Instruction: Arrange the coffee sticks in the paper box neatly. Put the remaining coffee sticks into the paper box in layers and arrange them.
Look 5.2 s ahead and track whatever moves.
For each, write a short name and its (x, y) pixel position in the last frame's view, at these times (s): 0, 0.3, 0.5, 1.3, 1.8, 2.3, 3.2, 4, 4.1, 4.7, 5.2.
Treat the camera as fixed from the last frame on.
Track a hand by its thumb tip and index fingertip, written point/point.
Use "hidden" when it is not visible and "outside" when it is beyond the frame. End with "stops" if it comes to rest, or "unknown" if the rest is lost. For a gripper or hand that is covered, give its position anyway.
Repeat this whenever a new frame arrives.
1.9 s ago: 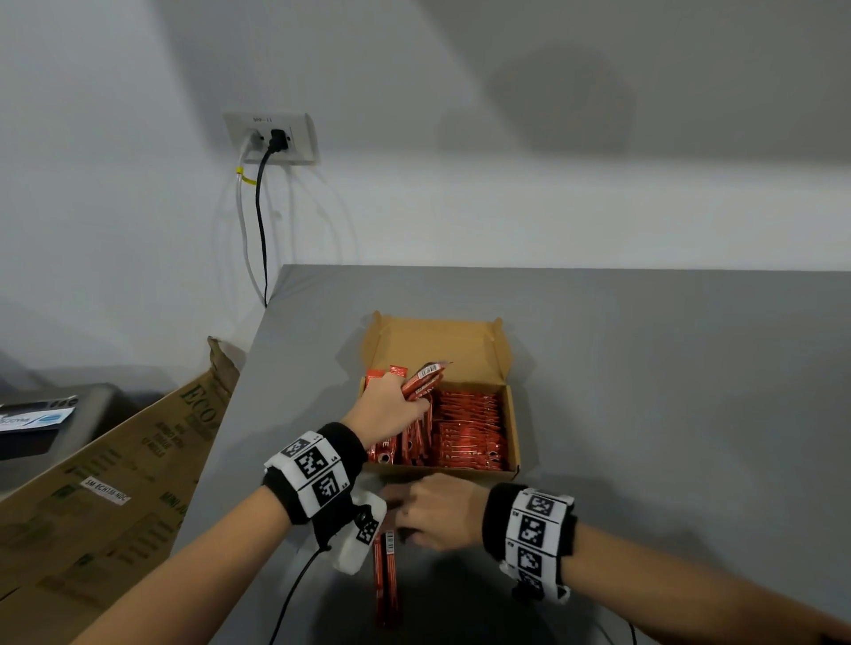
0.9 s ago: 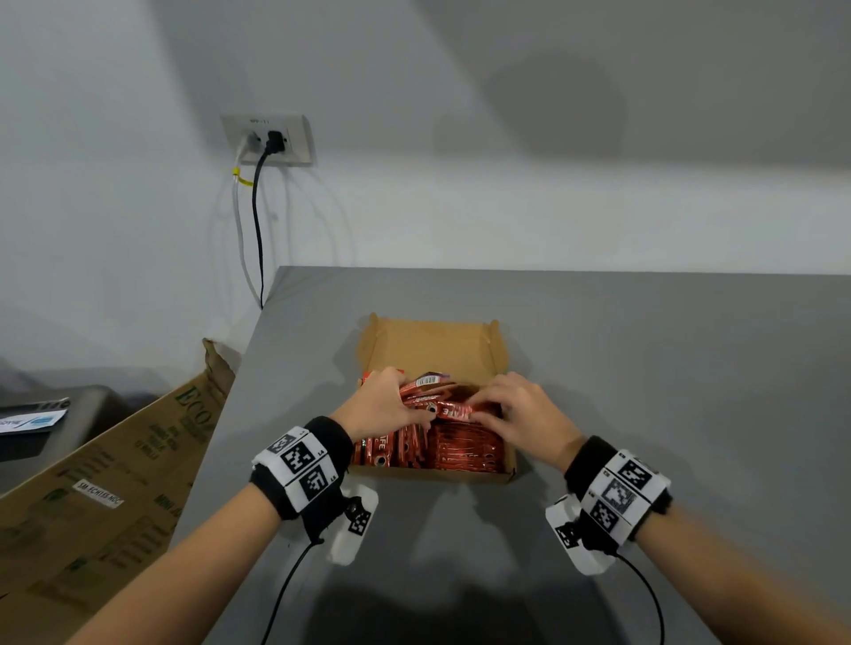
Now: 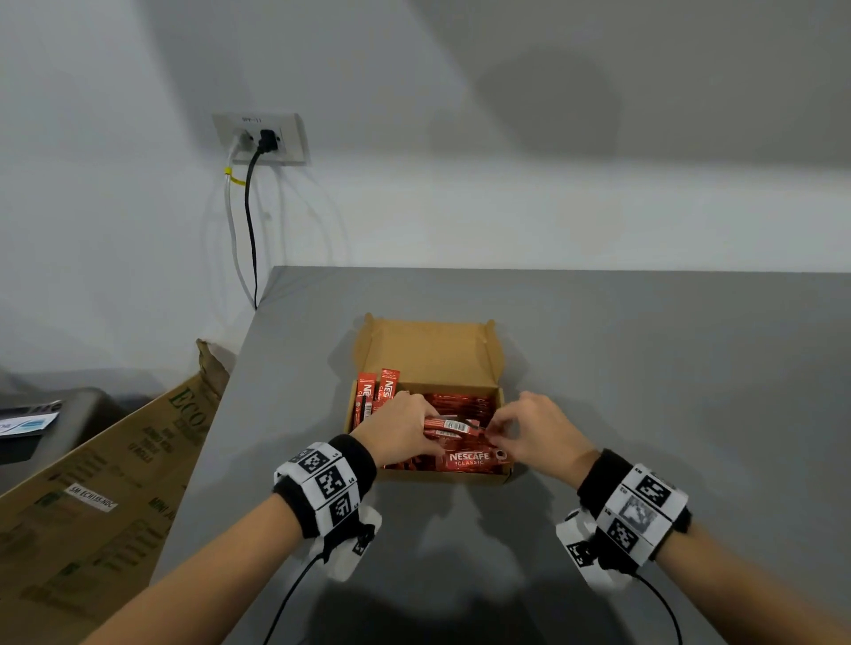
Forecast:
red coffee stick: (471, 459) (464, 458) (465, 453) (478, 431) (471, 453) (445, 466) hidden hidden hidden hidden hidden
small bunch of red coffee sticks: (448, 427) (451, 428) (443, 425) (439, 419) (440, 438) (438, 413) (443, 431) (445, 432) (445, 429) (427, 402) (369, 377)
handful of red coffee sticks: (376, 395) (376, 395) (376, 395) (376, 395) (376, 395) (376, 395) (376, 395) (376, 395) (376, 395) (376, 395) (382, 412)
left hand: (450, 449)/(447, 440) (446, 441)/(444, 438) (437, 440)/(431, 434) (444, 459)/(434, 433) (441, 462)/(434, 444) (440, 448)/(423, 441) (444, 465)/(436, 448) (446, 453)/(438, 440) (447, 452)/(437, 439) (429, 405)/(425, 415) (362, 388)/(353, 390)
right hand: (485, 433)/(482, 431) (461, 447)/(465, 430) (470, 448)/(475, 443) (482, 437)/(485, 422) (480, 459)/(485, 452) (464, 459)/(463, 465) (483, 464)/(477, 473) (469, 465)/(473, 465) (473, 466)/(476, 468) (470, 424)/(467, 419) (378, 415)/(398, 420)

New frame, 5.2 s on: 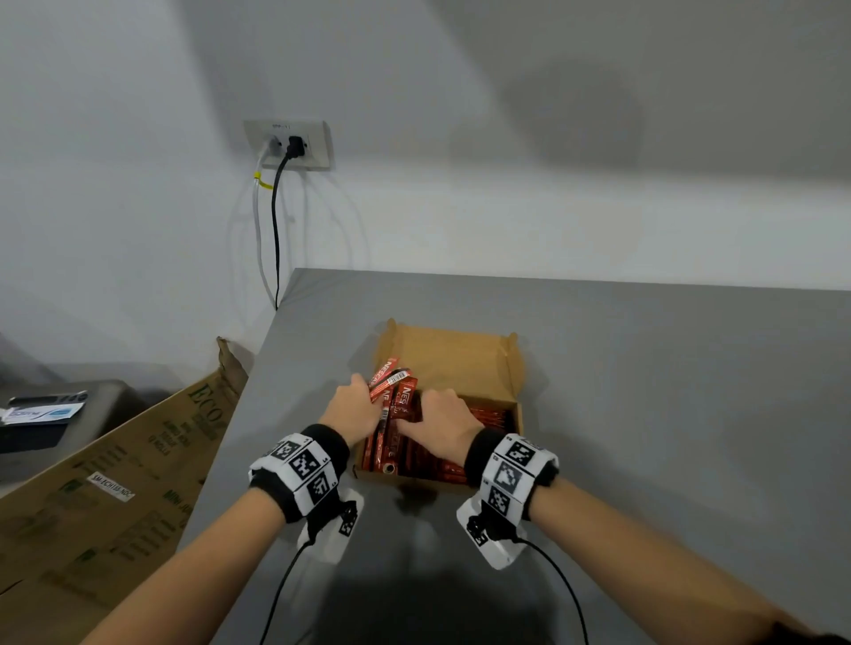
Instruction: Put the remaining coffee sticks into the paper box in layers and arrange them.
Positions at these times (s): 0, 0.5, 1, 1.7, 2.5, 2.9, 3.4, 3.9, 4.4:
handful of red coffee sticks: (399, 415) (389, 405) (481, 388) (458, 432) (458, 435) (490, 411) (467, 427) (472, 428) (466, 436)
left hand: (378, 390)/(369, 392) (373, 404)/(364, 406) (382, 373)/(377, 378) (388, 380)/(388, 388) (376, 381)/(377, 391) (379, 390)/(380, 398) stops
right hand: (394, 418)/(413, 424) (369, 435)/(398, 407) (461, 403)/(478, 386) (449, 392)/(462, 379) (428, 377)/(434, 389) (423, 405)/(436, 391) (470, 396)/(481, 393) (481, 403)/(498, 398) (403, 417)/(414, 412)

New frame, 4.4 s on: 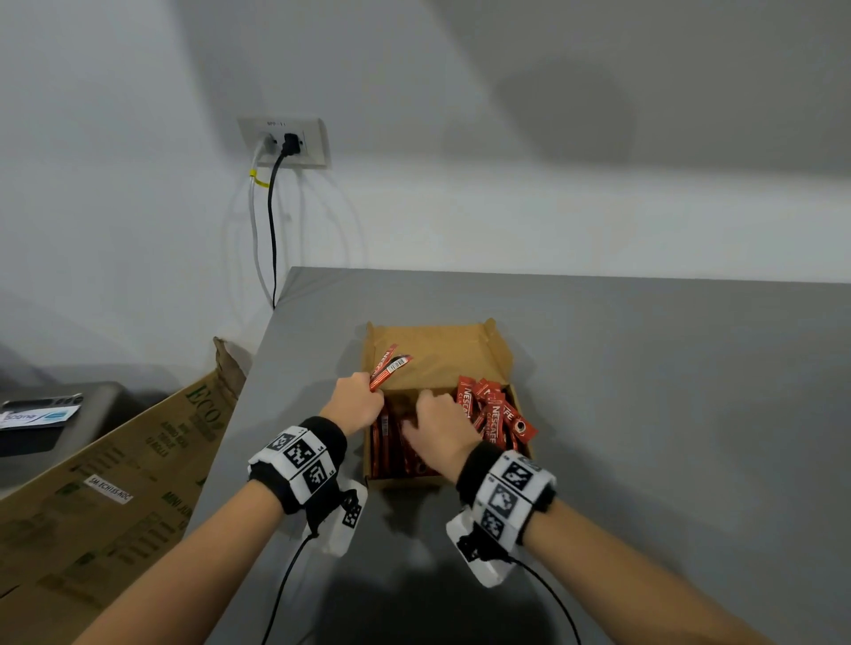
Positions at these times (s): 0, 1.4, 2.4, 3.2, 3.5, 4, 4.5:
small bunch of red coffee sticks: (386, 368) (413, 370) (413, 375) (366, 360) (348, 338) (373, 324) (401, 374)
large bunch of red coffee sticks: (403, 446) (457, 354) (461, 351) (467, 347) (480, 343) (432, 321) (470, 340)
red coffee stick: hidden hidden hidden (420, 369) (411, 356) (412, 370) (400, 390)
left hand: (377, 389)/(378, 395) (404, 375)/(402, 380) (416, 393)/(418, 403) (399, 360)/(405, 368) (380, 343)/(380, 331) (405, 327)/(402, 313) (407, 375)/(407, 376)
right hand: (403, 414)/(414, 409) (438, 378)/(449, 346) (438, 362)/(438, 354) (433, 369)/(443, 350) (448, 359)/(460, 349) (394, 341)/(408, 338) (440, 358)/(446, 353)

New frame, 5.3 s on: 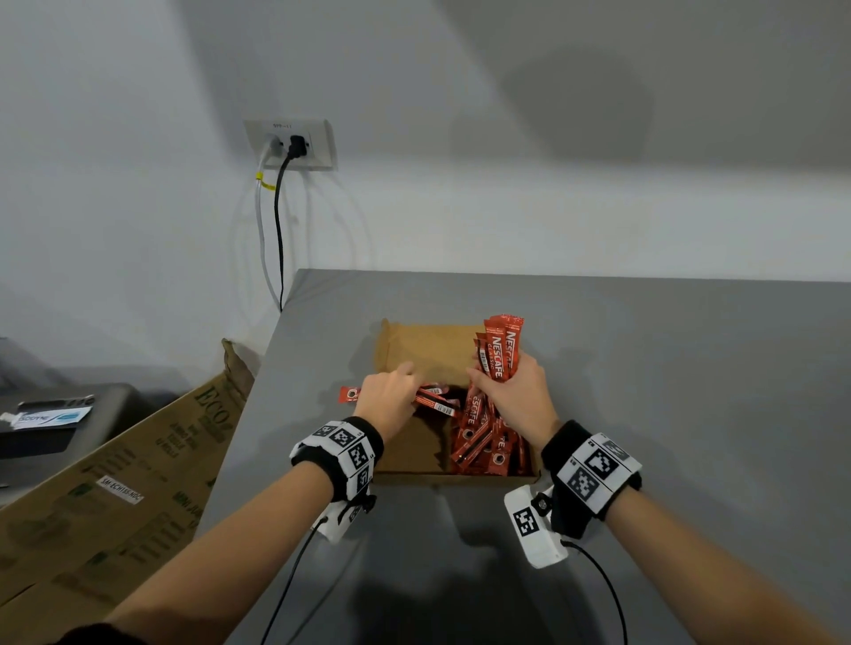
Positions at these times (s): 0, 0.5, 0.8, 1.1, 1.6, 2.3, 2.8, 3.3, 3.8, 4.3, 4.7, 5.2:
small bunch of red coffee sticks: (423, 398) (407, 372) (400, 377) (366, 367) (411, 388) (403, 384) (406, 399) (409, 395) (387, 376) (416, 362) (424, 346) (428, 364)
large bunch of red coffee sticks: (500, 352) (462, 346) (450, 340) (492, 335) (457, 354) (438, 363) (463, 346) (472, 349) (473, 340) (452, 339) (482, 324) (486, 330)
red coffee stick: (436, 392) (427, 399) (420, 405) (412, 411) stops
red coffee stick: hidden hidden (406, 385) (428, 368) (419, 388) (420, 393) (420, 395) (423, 391) (413, 410) stops
left hand: (413, 391)/(418, 376) (435, 378)/(433, 382) (433, 380)/(432, 393) (409, 366)/(412, 375) (430, 393)/(416, 393) (409, 386)/(414, 374) (397, 394)/(392, 399) (402, 389)/(403, 387) (386, 381)/(376, 356) (404, 363)/(406, 362) (413, 361)/(413, 348) (411, 360)/(421, 356)
right hand: (469, 366)/(476, 362) (433, 366)/(439, 369) (421, 360)/(433, 363) (465, 346)/(475, 355) (434, 378)/(440, 372) (432, 379)/(436, 378) (450, 361)/(458, 365) (455, 363)/(462, 362) (454, 352)/(460, 353) (430, 361)/(435, 366) (448, 339)/(454, 352) (451, 351)/(458, 346)

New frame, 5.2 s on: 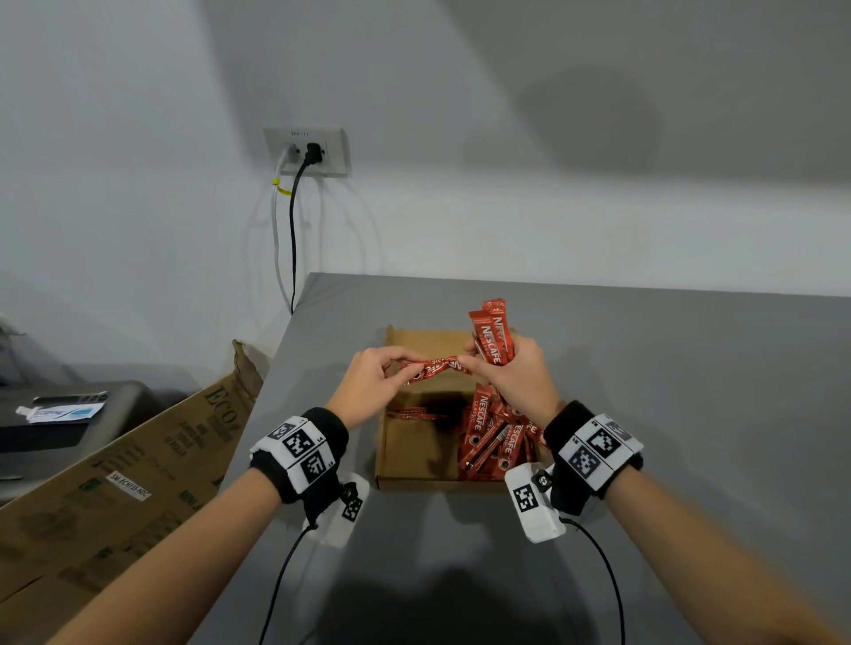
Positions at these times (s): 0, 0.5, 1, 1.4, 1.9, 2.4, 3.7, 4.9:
small bunch of red coffee sticks: (436, 367) (437, 378) (420, 346) (427, 357) (422, 402) (422, 414) hidden hidden
large bunch of red coffee sticks: (493, 335) (485, 342) (471, 345) (459, 343) (442, 357) (484, 357) (440, 355) (474, 346)
red coffee stick: hidden hidden hidden hidden hidden hidden (414, 366) (431, 359)
left hand: (419, 363)/(429, 359) (417, 368)/(429, 366) (427, 339)/(419, 331) (427, 347)/(421, 328) (417, 394)/(414, 393) (427, 404)/(422, 404) (399, 327)/(404, 325) (413, 354)/(420, 351)
right hand: (459, 355)/(465, 350) (463, 365)/(461, 359) (441, 361)/(446, 357) (432, 367)/(438, 355) (430, 380)/(440, 380) (469, 376)/(480, 379) (415, 374)/(424, 377) (449, 361)/(462, 370)

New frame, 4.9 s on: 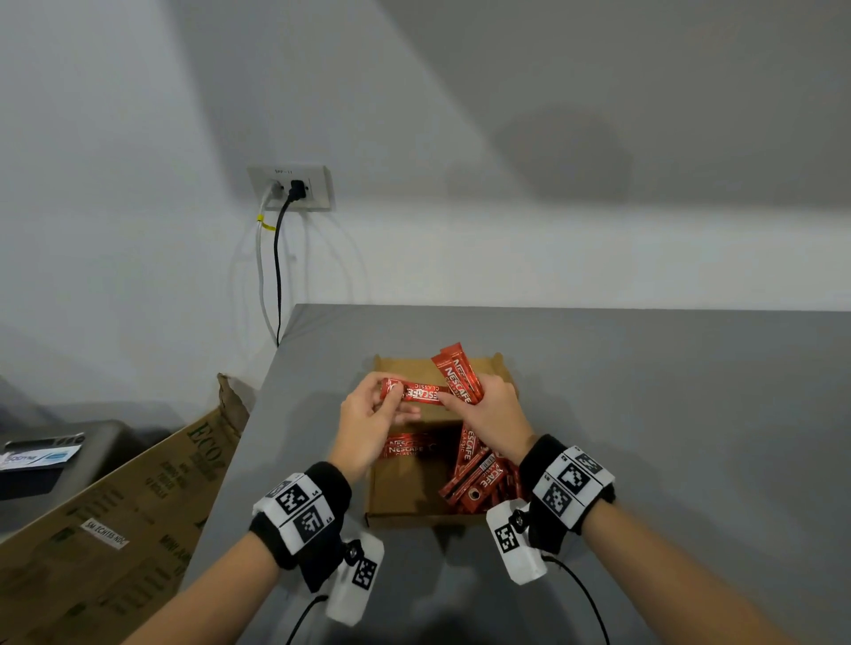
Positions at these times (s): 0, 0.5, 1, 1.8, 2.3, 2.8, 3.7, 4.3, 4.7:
large bunch of red coffee sticks: (460, 375) (442, 374) (429, 402) (465, 382) (433, 391) (462, 382) (463, 378) (446, 389) (437, 408)
red coffee stick: (416, 392) (422, 403) (398, 421) (418, 448) (408, 456) stops
few red coffee sticks: hidden hidden hidden (474, 473) (474, 473) (430, 491) (412, 395) (399, 384) (415, 433)
left hand: (399, 385)/(406, 381) (427, 414)/(424, 416) (395, 413)/(393, 397) (409, 439)/(408, 440) (426, 404)/(429, 385) (424, 496)/(434, 461) (425, 392)/(426, 383) (407, 378)/(424, 384) (413, 426)/(417, 414)
right hand: (436, 391)/(449, 399) (419, 396)/(428, 384) (424, 424)/(424, 412) (455, 401)/(464, 408) (421, 427)/(428, 395) (451, 403)/(451, 391) (437, 393)/(437, 392) (414, 414)/(415, 406) (433, 434)/(447, 431)

